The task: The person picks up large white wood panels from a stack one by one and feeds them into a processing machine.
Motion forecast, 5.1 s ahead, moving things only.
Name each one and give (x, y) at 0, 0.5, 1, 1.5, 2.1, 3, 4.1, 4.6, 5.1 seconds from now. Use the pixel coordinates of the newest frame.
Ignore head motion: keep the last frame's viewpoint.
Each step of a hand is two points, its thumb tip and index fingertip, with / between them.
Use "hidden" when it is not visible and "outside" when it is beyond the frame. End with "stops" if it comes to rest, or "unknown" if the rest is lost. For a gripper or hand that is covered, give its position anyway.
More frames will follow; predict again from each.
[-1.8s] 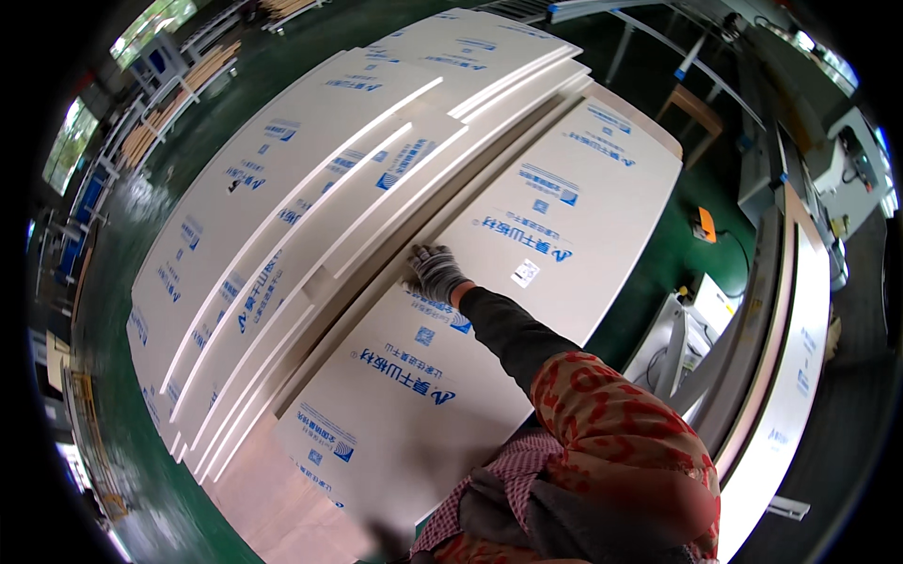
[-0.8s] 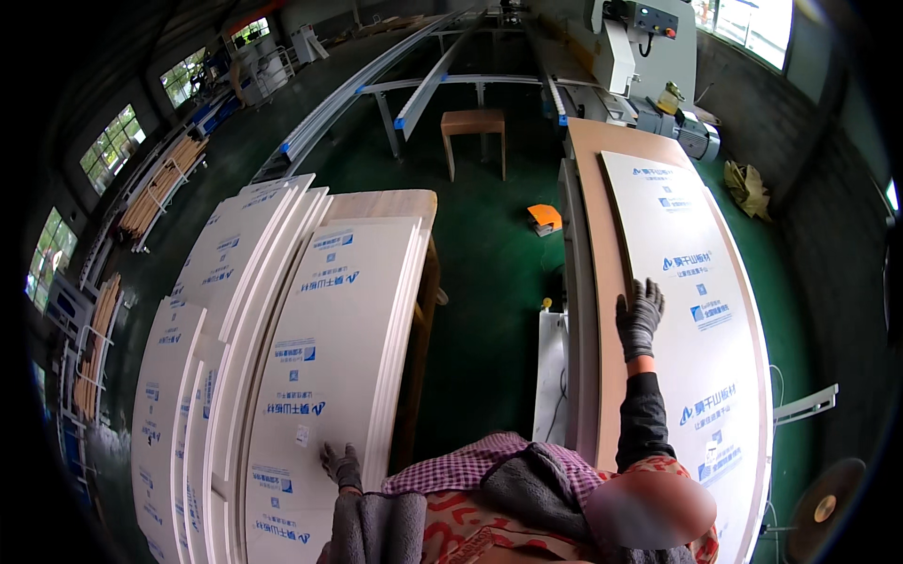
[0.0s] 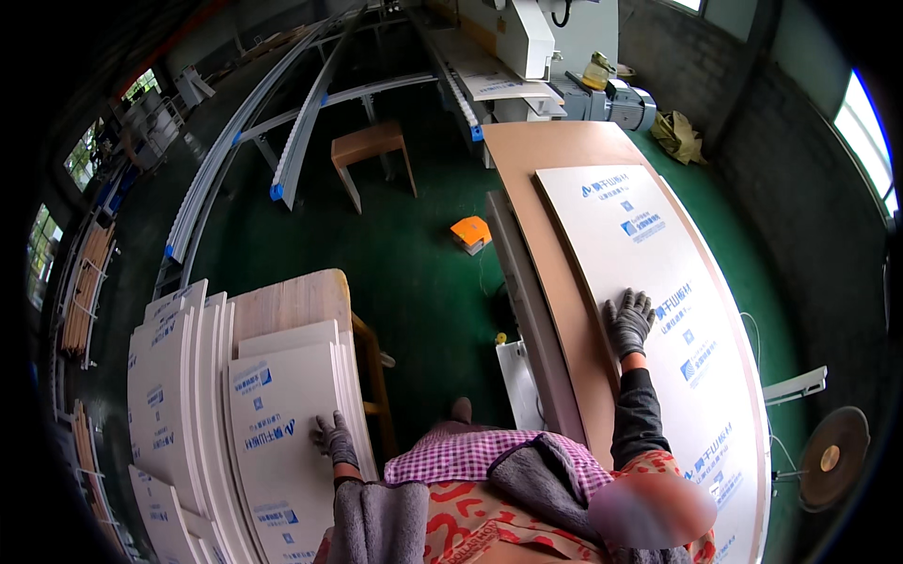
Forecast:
white wood panel with blue print: (480, 68) (480, 68) (480, 68) (480, 68) (538, 111) (584, 227) outside outside outside
left hand: (337, 413)/(315, 420) (344, 358)/(333, 356) (375, 285)/(375, 285) (451, 203)/(457, 209) (536, 212)/(544, 221) (590, 337)/(590, 339) outside outside unknown
right hand: (610, 305)/(633, 292) (598, 269)/(622, 260) (602, 221)/(613, 219) (622, 199)/(631, 196) (634, 202)/(640, 214) (686, 312)/(686, 319) outside outside outside

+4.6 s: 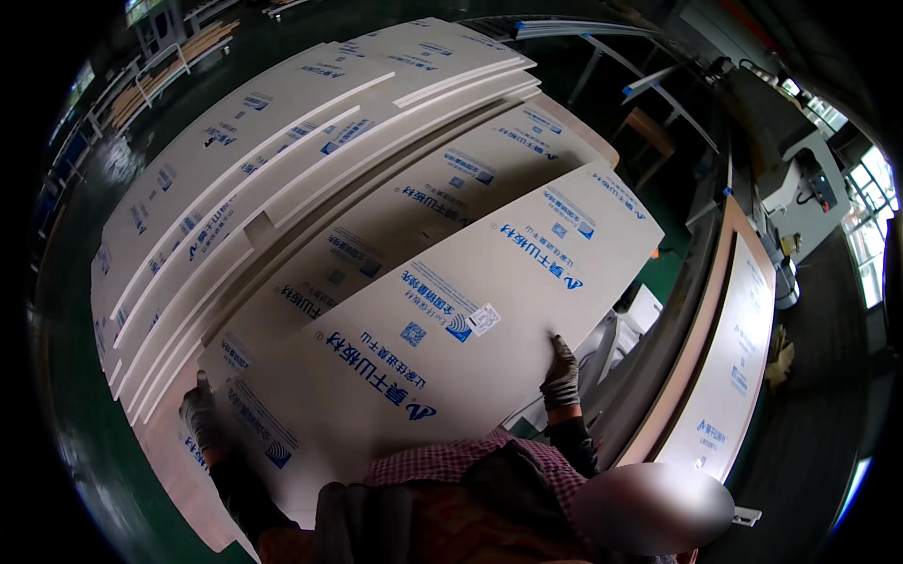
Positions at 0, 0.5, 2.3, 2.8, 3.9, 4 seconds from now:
white wood panel with blue print: (440, 310) (388, 281) (401, 232) (429, 220) (494, 167) (494, 167)
left hand: (202, 373)/(207, 397) (194, 394)/(202, 417) (289, 395)/(263, 396) (472, 266)/(447, 242) (588, 187)/(577, 171) (597, 187)/(587, 172)
right hand: (558, 339)/(547, 330) (495, 280)/(482, 283) (450, 301)/(461, 262) (620, 264)/(616, 260) (737, 297)/(735, 301) (737, 299)/(735, 302)

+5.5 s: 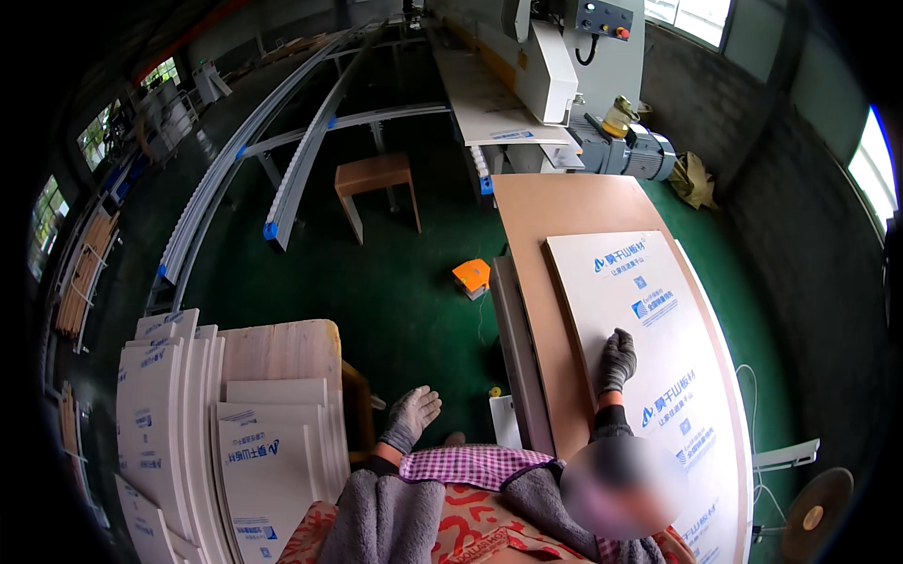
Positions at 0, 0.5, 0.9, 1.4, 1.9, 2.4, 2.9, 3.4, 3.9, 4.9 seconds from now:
white wood panel with blue print: (483, 96) (483, 96) (483, 96) (483, 96) (497, 148) (576, 238) (652, 361) (666, 513) outside outside
left hand: (417, 390)/(427, 389) (421, 392)/(434, 391) (434, 369)/(447, 369) (463, 313)/(474, 315) (520, 296)/(530, 300) (544, 351)/(549, 350) (558, 424)/(564, 419) (565, 511)/(568, 501) outside unknown
right hand: (616, 336)/(618, 333) (614, 337)/(615, 331) (620, 338)/(621, 332) (655, 317)/(653, 315) (673, 295)/(672, 303) (668, 313)/(676, 321) (690, 374)/(692, 376) (701, 449)/(703, 448) outside outside/(498, 561)

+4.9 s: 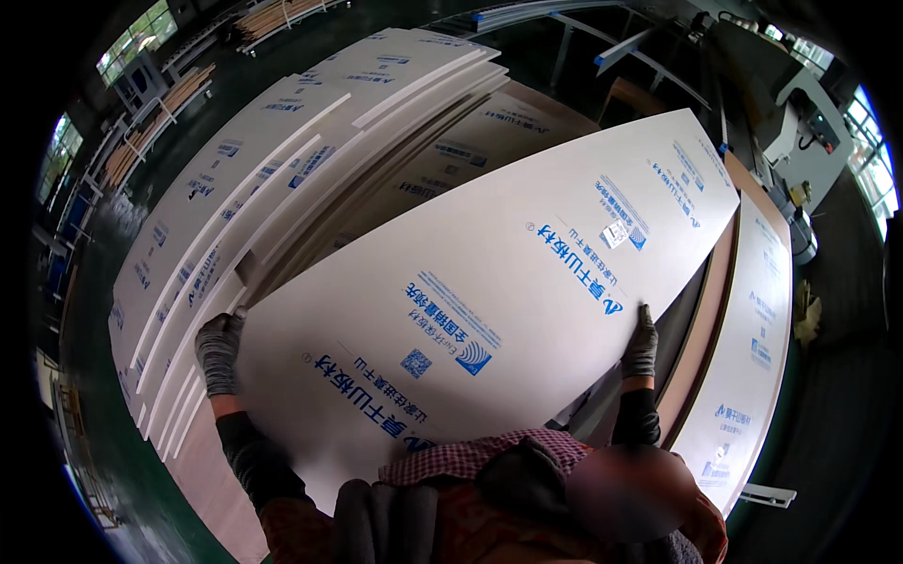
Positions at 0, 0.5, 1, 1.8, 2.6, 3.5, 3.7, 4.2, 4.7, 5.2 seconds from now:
white wood panel with blue print: (487, 296) (468, 328) (461, 341) (450, 333) (441, 324) (434, 271) (424, 237) (425, 201) stops
left hand: (238, 313)/(227, 330) (174, 495)/(177, 506) outside outside outside (368, 430)/(332, 431) (528, 317)/(501, 296) (595, 290)/(588, 263) (585, 207)/(562, 194) (692, 157)/(684, 150)
right hand: (642, 307)/(632, 299) (635, 316)/(616, 315) (655, 325)/(638, 330) (605, 330)/(596, 338) (597, 330)/(588, 333) (590, 340)/(580, 346) (608, 337)/(603, 341) (769, 272)/(767, 270) (783, 275)/(781, 274) (785, 264)/(784, 263)

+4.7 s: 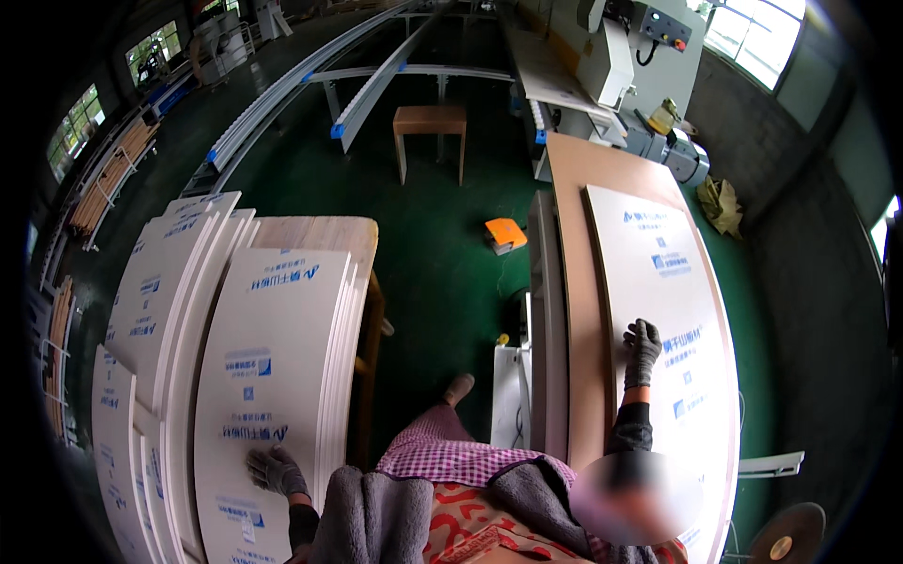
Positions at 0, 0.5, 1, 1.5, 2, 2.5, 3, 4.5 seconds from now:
white wood panel with blue print: (543, 68) (543, 68) (543, 68) (543, 68) (555, 89) (603, 143) (670, 233) (379, 506)
left hand: (277, 449)/(253, 451) (407, 252)/(399, 243) (495, 179)/(497, 185) (528, 175)/(535, 187) (562, 209)/(572, 218) (573, 258)/(576, 267) (574, 316)/(580, 323) (244, 500)/(244, 503)
right hand: (641, 322)/(638, 320) (653, 277)/(652, 276) (654, 283)/(654, 281) (674, 259)/(674, 259) (674, 224)/(678, 237) (685, 267)/(686, 283) (700, 317)/(699, 328) outside/(425, 563)

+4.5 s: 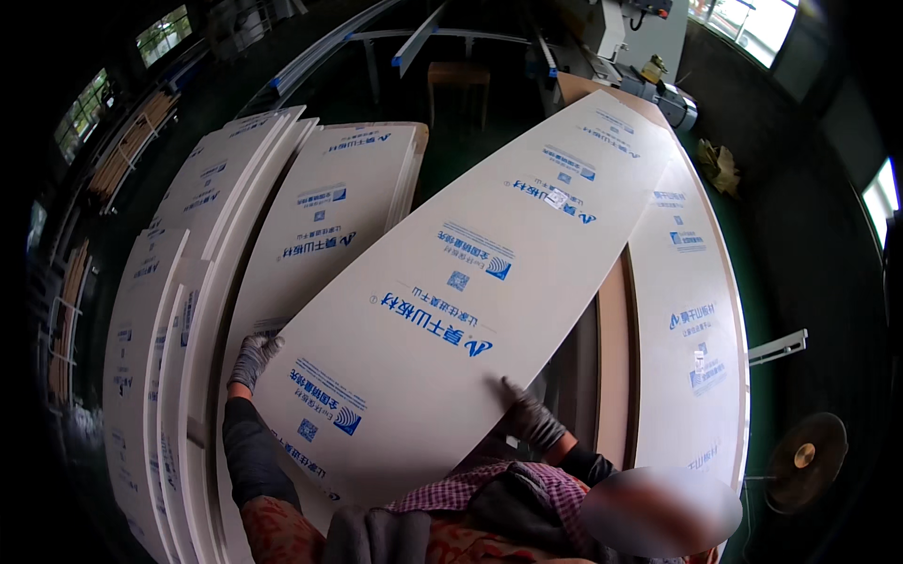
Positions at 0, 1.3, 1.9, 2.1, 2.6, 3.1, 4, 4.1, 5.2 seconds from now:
white wood panel with blue print: (466, 268) (500, 402) (515, 511) (510, 529) (479, 502) (442, 402) (437, 406) (438, 405) (439, 226)
left hand: (284, 338)/(279, 350) outside outside outside outside outside outside outside (456, 318)/(419, 308)
right hand: (512, 379)/(488, 381) (573, 282)/(560, 286) (565, 296)/(559, 302) (562, 294)/(555, 302) (544, 320)/(543, 323) (543, 327)/(536, 326) (549, 338)/(551, 323) (548, 338)/(550, 322) (579, 257)/(569, 257)

